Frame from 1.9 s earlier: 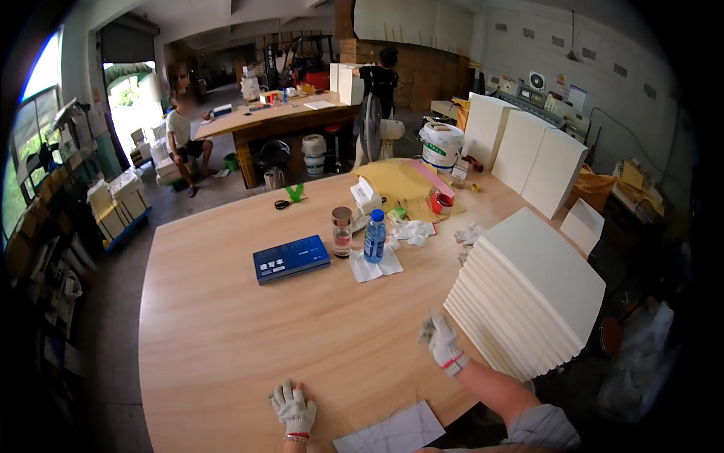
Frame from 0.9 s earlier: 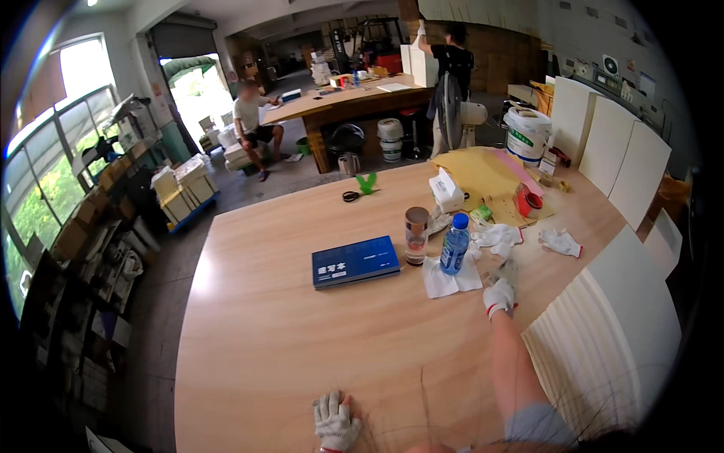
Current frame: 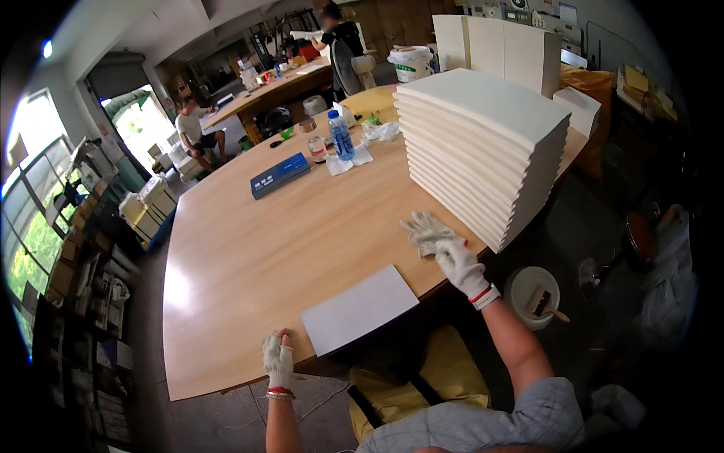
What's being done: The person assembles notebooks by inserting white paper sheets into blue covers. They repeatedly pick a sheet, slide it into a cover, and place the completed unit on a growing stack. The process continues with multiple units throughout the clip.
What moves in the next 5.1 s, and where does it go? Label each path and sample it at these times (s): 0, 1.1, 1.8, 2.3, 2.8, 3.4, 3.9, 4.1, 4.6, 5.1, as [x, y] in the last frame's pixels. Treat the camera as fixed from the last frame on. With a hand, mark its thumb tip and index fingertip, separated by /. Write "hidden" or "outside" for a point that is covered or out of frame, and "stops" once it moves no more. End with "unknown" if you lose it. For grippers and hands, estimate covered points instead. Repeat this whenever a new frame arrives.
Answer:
white paper pad: [489, 102] [496, 103] [483, 89] [432, 141] [338, 255] [337, 258] stops
left hand: [286, 337]/[285, 331] [493, 135]/[484, 112] [473, 83]/[485, 99] [367, 154]/[377, 155] [301, 280]/[302, 272] [313, 335]/[296, 319] [318, 346]/[304, 325] unknown
right hand: [436, 257]/[435, 250] [502, 274]/[494, 266] [503, 286]/[496, 280] [503, 228]/[478, 224] [388, 248]/[390, 253] [387, 257]/[391, 257] stops

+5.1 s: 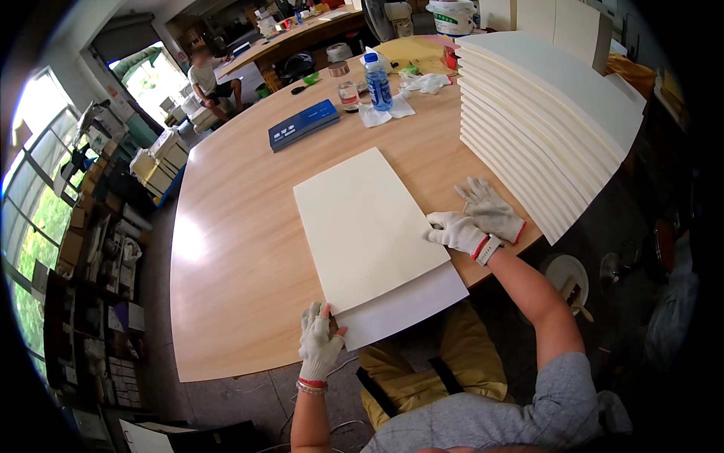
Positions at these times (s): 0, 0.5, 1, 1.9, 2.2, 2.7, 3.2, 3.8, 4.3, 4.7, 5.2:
white work glove with red cuff: [491, 208] [491, 208] [491, 208] [491, 208] [475, 206] [318, 329] [451, 245] [489, 199] stops
white paper pad: [366, 229] [367, 229] [371, 225] [367, 217] [365, 210] [365, 207] [371, 209] [360, 217] [257, 291] [228, 310] [224, 306]
blue and white notebook cover: [402, 306] [402, 306] [407, 301] [382, 271] [393, 273] [400, 268] [390, 273] [382, 264] [266, 347] [240, 363] [231, 368]
left hand: [343, 331]/[326, 306] [346, 330]/[327, 302] [354, 327]/[353, 297] [338, 276]/[342, 243] [350, 287]/[406, 262] [355, 285]/[407, 263] [349, 285]/[400, 263] [364, 278]/[378, 284] [262, 349]/[268, 357] [241, 363]/[230, 369] [340, 337]/[328, 313]
right hand: [424, 236]/[434, 229] [424, 236]/[432, 229] [431, 255]/[427, 254] [415, 249]/[426, 227] [462, 220]/[466, 200] [335, 345]/[306, 322] [464, 247]/[468, 241] [405, 207]/[409, 218] [297, 278]/[308, 276] [258, 307]/[270, 298] [458, 245]/[461, 234]

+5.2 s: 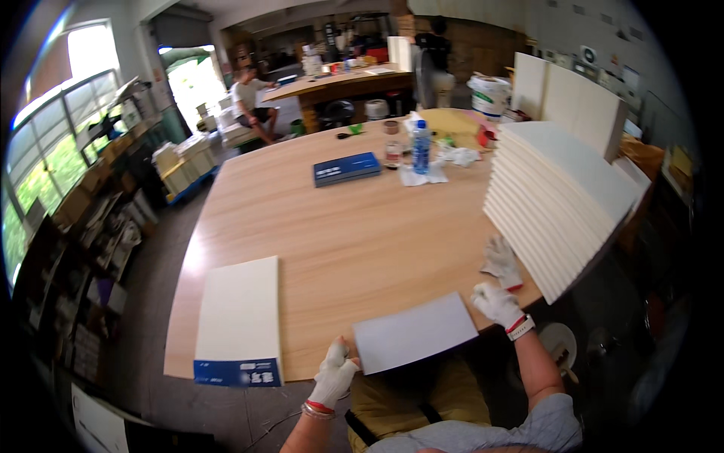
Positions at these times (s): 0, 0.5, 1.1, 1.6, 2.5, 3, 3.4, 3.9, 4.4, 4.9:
white paper pad: [571, 164] [571, 164] [589, 170] [567, 160] [396, 270] [399, 270] [398, 270] [404, 265] stops
blue and white notebook cover: [414, 333] [414, 333] [414, 333] [414, 333] [414, 333] [414, 333] [414, 333] [427, 338] stops
left hand: [351, 362]/[342, 339] [375, 323]/[358, 299] [571, 170]/[577, 190] [521, 161]/[526, 162] [354, 291]/[349, 291] [363, 355]/[352, 332] [361, 356]/[350, 333] [388, 371]/[389, 320] [389, 361]/[390, 328] [384, 356]/[381, 352]
right hand: [468, 296]/[471, 287] [485, 303]/[482, 297] [540, 320]/[535, 309] [539, 303]/[525, 297] [441, 277]/[445, 276] [445, 276]/[454, 279] [443, 281]/[452, 279] [451, 301]/[445, 298] [449, 296]/[445, 296] [447, 295]/[444, 296]

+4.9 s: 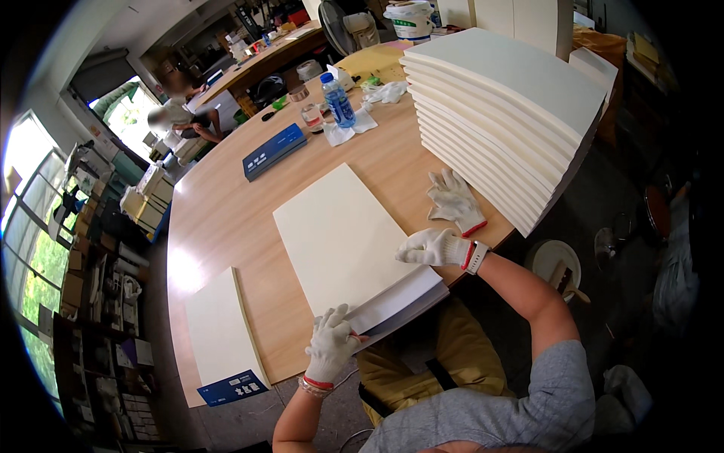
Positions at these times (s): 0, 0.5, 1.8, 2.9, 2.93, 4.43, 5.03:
white work glove with red cuff: [455, 200] [455, 200] [310, 332] [468, 210] stops
white paper pad: [344, 240] [339, 231] [333, 221] [321, 240] [312, 246] [217, 329] [217, 329]
white paper pad: [511, 72] [511, 72] [511, 72] [511, 72] [511, 72] [511, 72] [529, 71]
blue and white notebook cover: [396, 306] [362, 284] [381, 273] [338, 284] [328, 291] [229, 386] [229, 386]
left hand: [355, 337]/[350, 334] [329, 306]/[324, 303] [343, 293]/[388, 268] [327, 294]/[329, 310] [320, 297]/[323, 314] [296, 281]/[292, 259] [514, 89]/[553, 118]
right hand: [401, 258]/[403, 256] [398, 267]/[406, 257] [320, 337]/[317, 329] [363, 213]/[361, 216] [357, 215]/[354, 216] [418, 221]/[413, 221] [446, 220]/[446, 224]

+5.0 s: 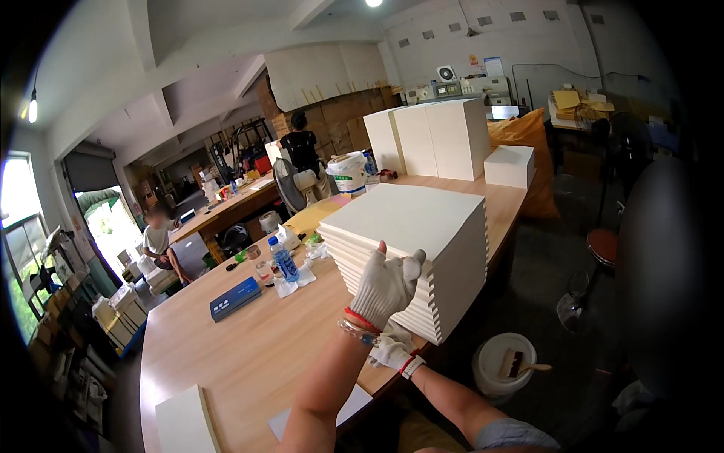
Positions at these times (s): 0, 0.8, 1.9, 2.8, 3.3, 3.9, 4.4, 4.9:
white work glove with red cuff: [395, 335] [395, 335] [395, 335] [395, 335] [395, 335] [395, 335] [380, 337] [268, 439]
white paper pad: [405, 217] [389, 209] [293, 372] [288, 372] [278, 367] [284, 363] [279, 358] [278, 352]
blue and white notebook cover: [348, 403] [348, 403] [348, 403] [348, 403] [331, 418] [305, 404] [311, 398] [311, 392]
left hand: [381, 242]/[418, 251] [365, 227]/[369, 224] [266, 403]/[262, 403] [292, 448]/[272, 432] [305, 449]/[287, 417] [280, 421]/[273, 424] [284, 415]/[324, 386] [290, 406]/[322, 389]
right hand: [364, 346]/[365, 350] [363, 346]/[361, 347] [331, 358]/[338, 353] [330, 361]/[340, 359] [332, 382]/[336, 380] [333, 385]/[342, 377] [375, 343]/[372, 331] [272, 445]/[270, 442]

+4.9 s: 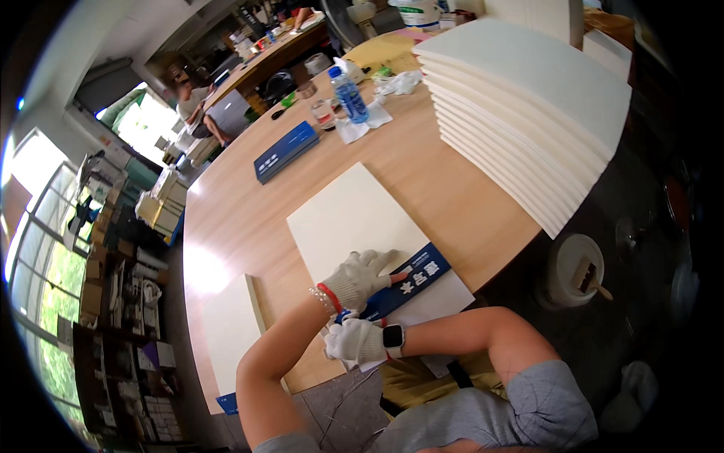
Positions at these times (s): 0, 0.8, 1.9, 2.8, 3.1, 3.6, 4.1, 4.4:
white work glove with red cuff: [337, 349] [490, 222] stops
white paper pad: [355, 226] [349, 239] [237, 346] [234, 336] stops
white paper pad: [532, 70] [532, 70] [532, 70] [532, 70] [532, 70] [537, 57] [490, 91] [373, 234]
blue and white notebook cover: [398, 285] [383, 286] [253, 398] [244, 398] stops
left hand: [364, 298]/[407, 276] [366, 314]/[386, 314] [248, 398]/[240, 410] [362, 351]/[354, 329] [521, 142]/[535, 156] [515, 55]/[534, 72] [416, 134]/[430, 130] [327, 284]/[326, 261]
right hand: [338, 350]/[336, 345] [402, 216]/[414, 221] [264, 333]/[276, 314] [363, 240]/[361, 236] [474, 214]/[474, 207] [465, 209]/[460, 203] [505, 184]/[489, 190] [432, 213]/[432, 212]

